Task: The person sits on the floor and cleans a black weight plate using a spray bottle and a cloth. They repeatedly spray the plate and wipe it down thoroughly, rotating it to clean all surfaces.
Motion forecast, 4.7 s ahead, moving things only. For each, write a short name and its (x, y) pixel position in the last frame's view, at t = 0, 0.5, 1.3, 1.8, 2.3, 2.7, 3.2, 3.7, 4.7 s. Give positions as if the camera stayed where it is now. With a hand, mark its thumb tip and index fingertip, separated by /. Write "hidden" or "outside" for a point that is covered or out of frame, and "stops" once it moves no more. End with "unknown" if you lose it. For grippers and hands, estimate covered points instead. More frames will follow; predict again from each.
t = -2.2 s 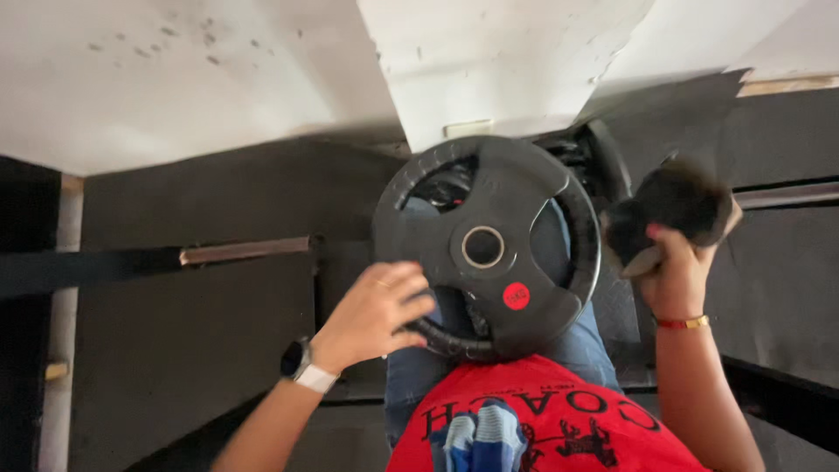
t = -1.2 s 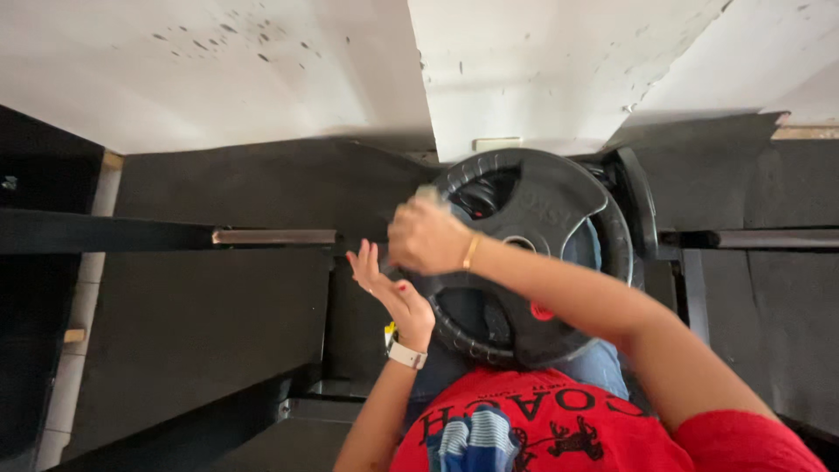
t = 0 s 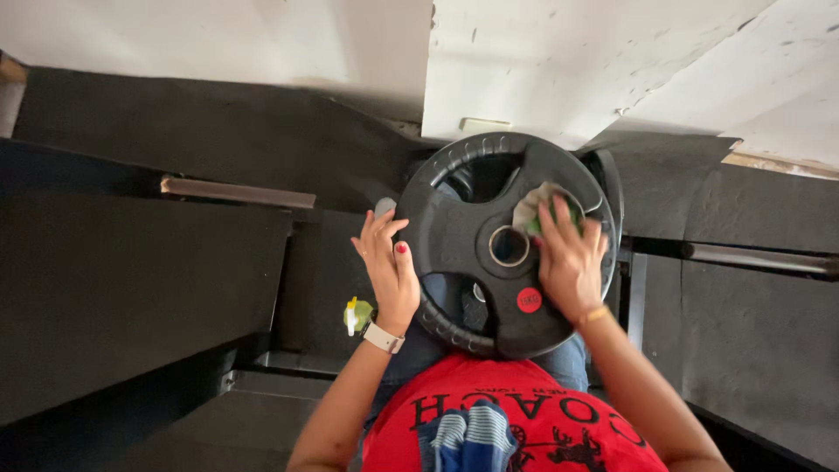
gray cloth with green scrub pad: (545, 210) (547, 138) (547, 179) (568, 255) (618, 172) (583, 142) (587, 211) (541, 168) (550, 177)
right hand: (547, 242)/(544, 209) (536, 154)/(529, 132) (542, 203)/(533, 178) (564, 268)/(556, 255) (597, 225)/(600, 194) (571, 168)/(569, 147) (558, 254)/(565, 215) (540, 202)/(522, 180) (531, 212)/(521, 183)

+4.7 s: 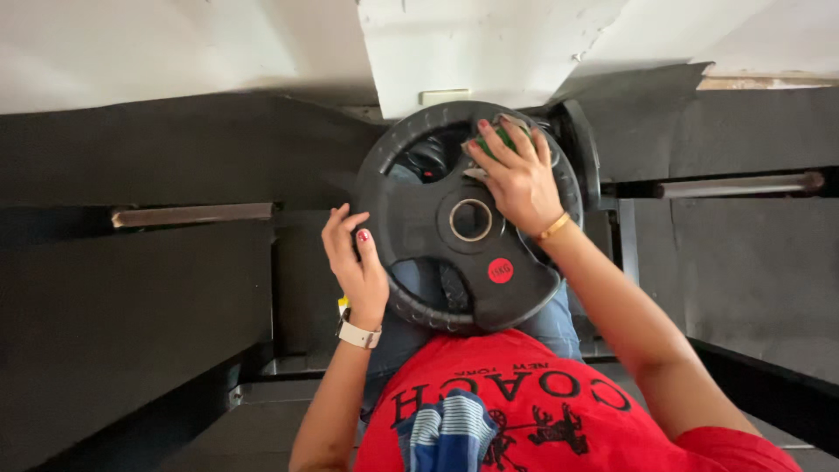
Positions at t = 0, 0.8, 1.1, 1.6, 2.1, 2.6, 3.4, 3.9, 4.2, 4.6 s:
gray cloth with green scrub pad: (501, 142) (518, 128) (502, 190) (501, 128) (365, 201) (467, 92) (352, 172) (371, 198) (359, 166) (363, 238)
left hand: (364, 237)/(370, 223) (363, 238)/(369, 224) (359, 239)/(367, 225) (355, 240)/(361, 220) (339, 287)/(309, 250) (351, 270)/(336, 232) (353, 268)/(344, 230) (340, 285)/(329, 236) (315, 307)/(309, 247) (236, 346)/(242, 289)
right hand: (489, 180)/(473, 153) (497, 161)/(483, 139) (496, 223)/(479, 193) (498, 152)/(488, 122) (326, 252)/(346, 251) (449, 96)/(466, 104) (352, 201)/(351, 193) (379, 241)/(361, 221) (367, 202)/(348, 188) (346, 289)/(361, 283)

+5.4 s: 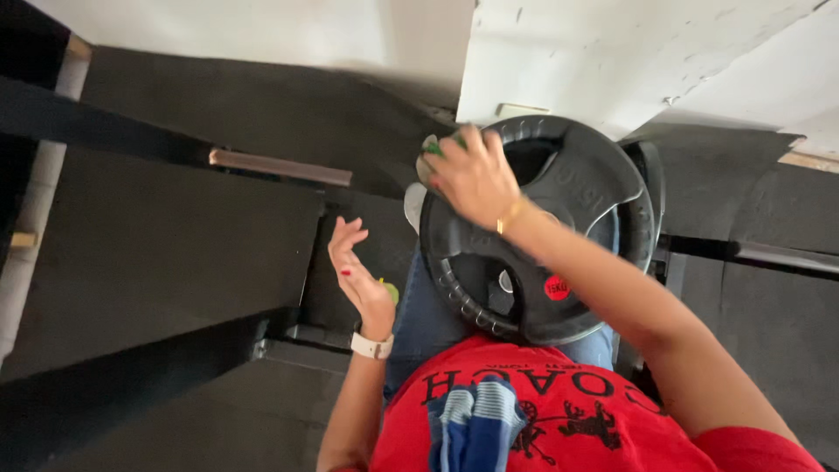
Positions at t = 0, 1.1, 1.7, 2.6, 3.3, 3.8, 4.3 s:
gray cloth with green scrub pad: (442, 155) (500, 227) (514, 246) (597, 238) (589, 141) (633, 254) (587, 132)
left hand: (340, 279)/(366, 244) (423, 226)/(430, 193) (427, 224)/(434, 195) stops
right hand: (435, 190)/(434, 174) (494, 257)/(484, 234) (505, 271)/(501, 249) (592, 260)/(587, 237) (583, 129)/(586, 138) (648, 255)/(648, 249) (589, 128)/(590, 123)

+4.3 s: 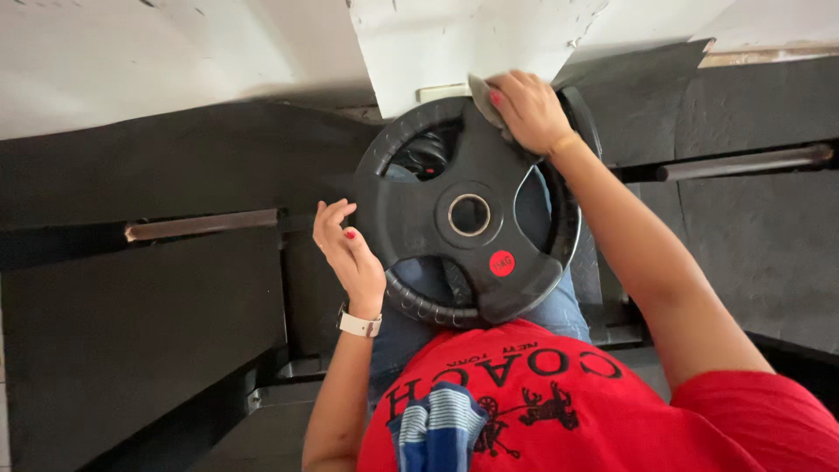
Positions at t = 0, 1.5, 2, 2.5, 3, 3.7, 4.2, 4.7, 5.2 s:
gray cloth with green scrub pad: (492, 105) (571, 224) (576, 189) (525, 228) (501, 178) (518, 295) (490, 280) (547, 219) (515, 183)
left hand: (349, 240)/(357, 214) (359, 233)/(364, 213) (360, 231)/(366, 212) (361, 228)/(365, 210) (367, 230)/(369, 210) (368, 223)/(371, 206) stops
right hand: (492, 100)/(492, 94) (571, 235)/(590, 198) (588, 182)/(596, 151) (528, 265)/(508, 238) (497, 220)/(494, 184) (536, 317)/(506, 302) (483, 292)/(469, 286) (552, 240)/(539, 223) (517, 203)/(505, 190)

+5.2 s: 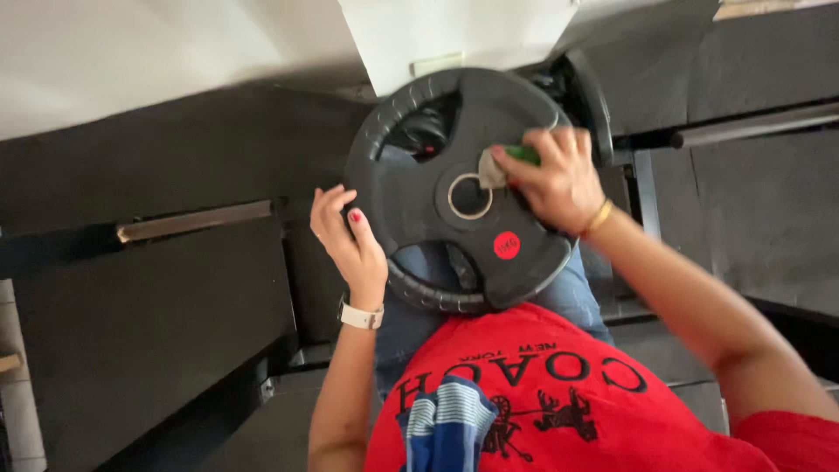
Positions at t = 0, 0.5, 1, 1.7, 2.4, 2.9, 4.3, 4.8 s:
gray cloth with green scrub pad: (509, 163) (534, 101) (535, 144) (547, 228) (614, 196) (543, 102) (367, 183) (397, 263)
left hand: (353, 216)/(355, 197) (354, 218)/(355, 200) (352, 218)/(353, 204) (350, 215)/(349, 203) (344, 218)/(343, 206) (327, 228)/(321, 197) (312, 233)/(334, 192) (346, 207)/(344, 173)
right hand: (512, 184)/(498, 170) (535, 125)/(530, 101) (510, 173)/(542, 152) (558, 255)/(571, 248) (615, 211)/(616, 214) (547, 96)/(541, 86) (359, 240)/(334, 215) (418, 295)/(385, 282)

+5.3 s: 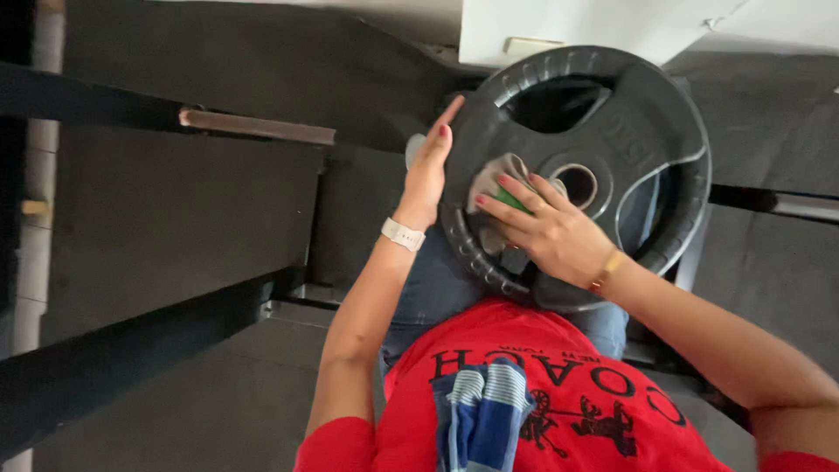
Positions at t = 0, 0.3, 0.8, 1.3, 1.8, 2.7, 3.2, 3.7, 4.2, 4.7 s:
black weight plate: (573, 184) (561, 184) (545, 177) (552, 177) (549, 180) (549, 180) (549, 184) (542, 182) stops
gray cloth with green scrub pad: (503, 197) (521, 291) (508, 283) (550, 278) (622, 247) (479, 82) (619, 78) (651, 201) (704, 115) (587, 211)
left hand: (447, 133)/(461, 105) (432, 133)/(449, 108) (414, 138)/(428, 110) (418, 142)/(431, 114) (419, 143)/(430, 121) (395, 156)/(367, 122) (411, 146)/(402, 124) (406, 145)/(401, 126) (408, 147)/(409, 131) (405, 148)/(410, 134)
right hand: (504, 243)/(497, 231) (515, 306)/(494, 289) (515, 329)/(497, 324) (552, 320)/(525, 307) (630, 275)/(649, 228) (406, 124)/(426, 124) (620, 55)/(631, 88) (655, 203)/(672, 218) (710, 149)/(710, 89) (564, 240)/(553, 203)

